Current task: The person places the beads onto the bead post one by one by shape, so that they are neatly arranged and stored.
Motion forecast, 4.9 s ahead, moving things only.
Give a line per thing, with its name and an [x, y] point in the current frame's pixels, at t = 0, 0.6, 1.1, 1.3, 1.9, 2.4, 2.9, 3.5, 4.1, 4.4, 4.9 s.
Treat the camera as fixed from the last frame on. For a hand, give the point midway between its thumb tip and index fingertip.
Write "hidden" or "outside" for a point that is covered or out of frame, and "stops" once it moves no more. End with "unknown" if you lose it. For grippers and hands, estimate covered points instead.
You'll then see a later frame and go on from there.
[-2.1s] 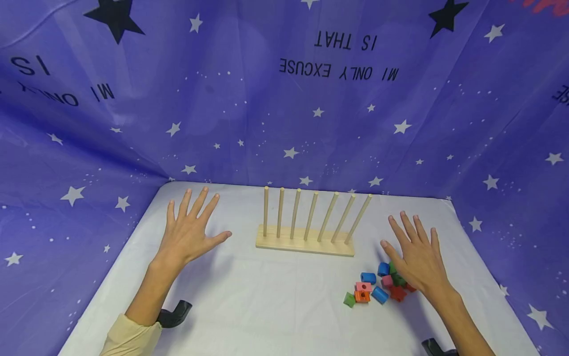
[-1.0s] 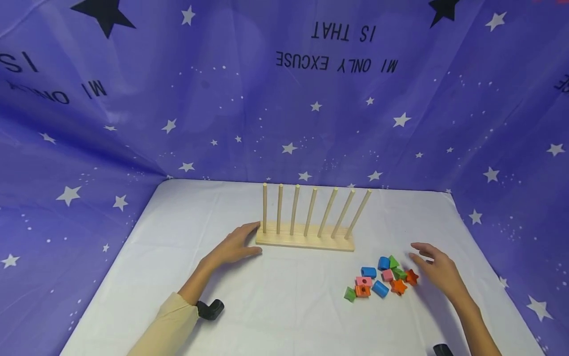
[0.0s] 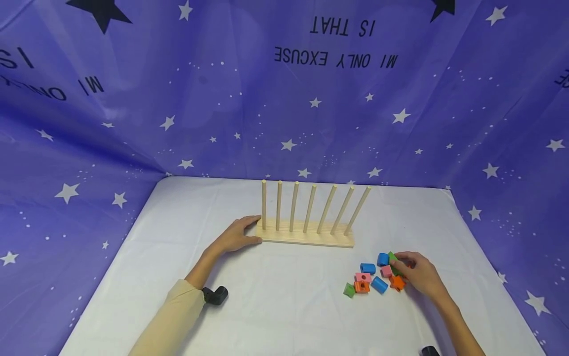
green wooden bead: [393, 258] [388, 250] [347, 219] [319, 205] [267, 179] [263, 180] [263, 188] [264, 216] [264, 227] stops
right hand: [394, 261] [389, 253] [347, 220] [320, 206] [265, 178] [260, 178] [265, 181] [262, 215] [265, 226] [280, 235] [364, 252]

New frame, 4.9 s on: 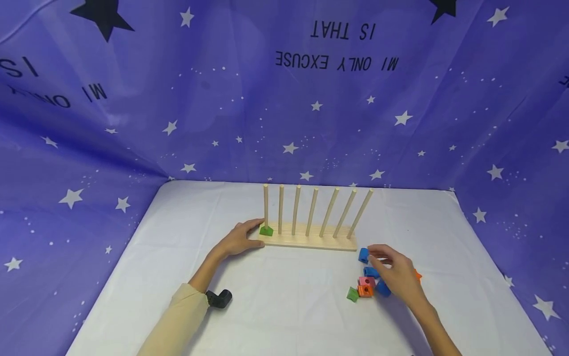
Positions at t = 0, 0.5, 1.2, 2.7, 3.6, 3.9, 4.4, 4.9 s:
green wooden bead: [401, 274] [402, 273] [401, 270] [304, 214] [266, 180] [266, 183] [266, 208] [265, 226]
right hand: [367, 255] [409, 279] [401, 273] [301, 217] [260, 181] [261, 184] [262, 207] [266, 227]

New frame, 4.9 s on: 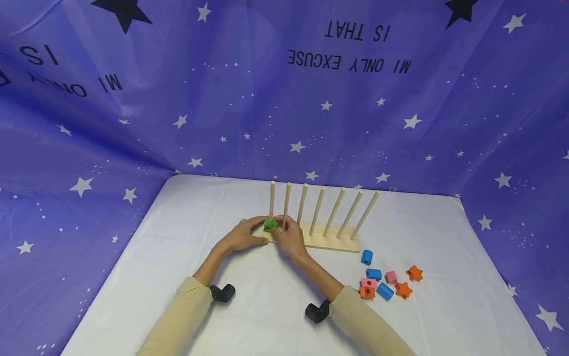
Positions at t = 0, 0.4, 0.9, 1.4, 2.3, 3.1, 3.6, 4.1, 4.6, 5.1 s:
green wooden bead: [356, 295] [356, 295] [356, 295] [356, 295] [355, 294] [329, 273] [314, 250] [295, 204] [277, 178] [274, 180]
right hand: [271, 224] [273, 226] [309, 233] [359, 275] [355, 299] [326, 274] [310, 253] [291, 207] [273, 178] [270, 180]

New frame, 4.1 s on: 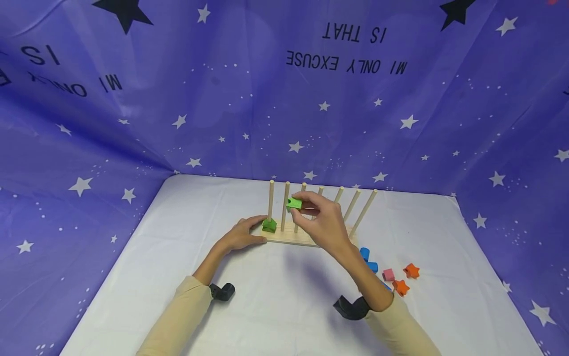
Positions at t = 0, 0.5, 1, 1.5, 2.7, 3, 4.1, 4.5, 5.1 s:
green wooden bead: [294, 203] [276, 177] [273, 179] [271, 184] [270, 219] stops
blue cylinder bead: [365, 253] [365, 253] [365, 253] [365, 253] [365, 253] [364, 251] [364, 246] [343, 220] [294, 179]
right hand: [290, 206] [272, 177] [269, 179] [271, 185] [290, 231] [332, 236] [361, 245] [341, 221] [290, 180]

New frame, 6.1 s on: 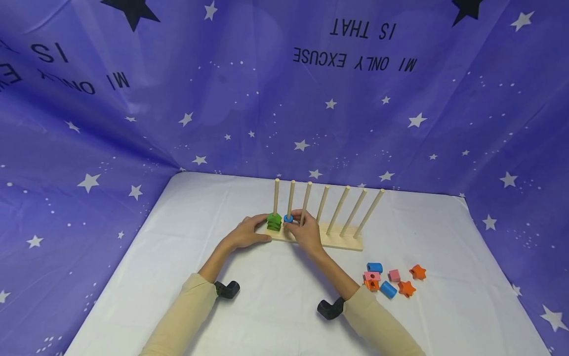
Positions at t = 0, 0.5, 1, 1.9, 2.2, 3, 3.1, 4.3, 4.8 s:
blue cylinder bead: [374, 267] [374, 267] [374, 265] [372, 262] [359, 249] [301, 178] [298, 176] [288, 220] [288, 220]
right hand: [285, 219] [286, 223] [339, 241] [369, 264] [356, 250] [299, 181] [296, 179] [293, 224] [359, 255]

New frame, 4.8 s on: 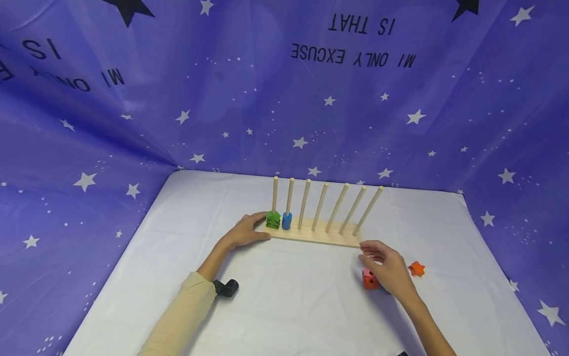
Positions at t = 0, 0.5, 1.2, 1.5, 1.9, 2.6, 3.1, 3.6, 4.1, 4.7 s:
blue cylinder bead: [387, 286] [387, 286] [383, 258] [353, 227] [315, 191] [291, 176] [288, 209] stops
right hand: [358, 253] [383, 285] [379, 258] [350, 229] [312, 193] [287, 177] [284, 207] [302, 226] [385, 247] [418, 266]

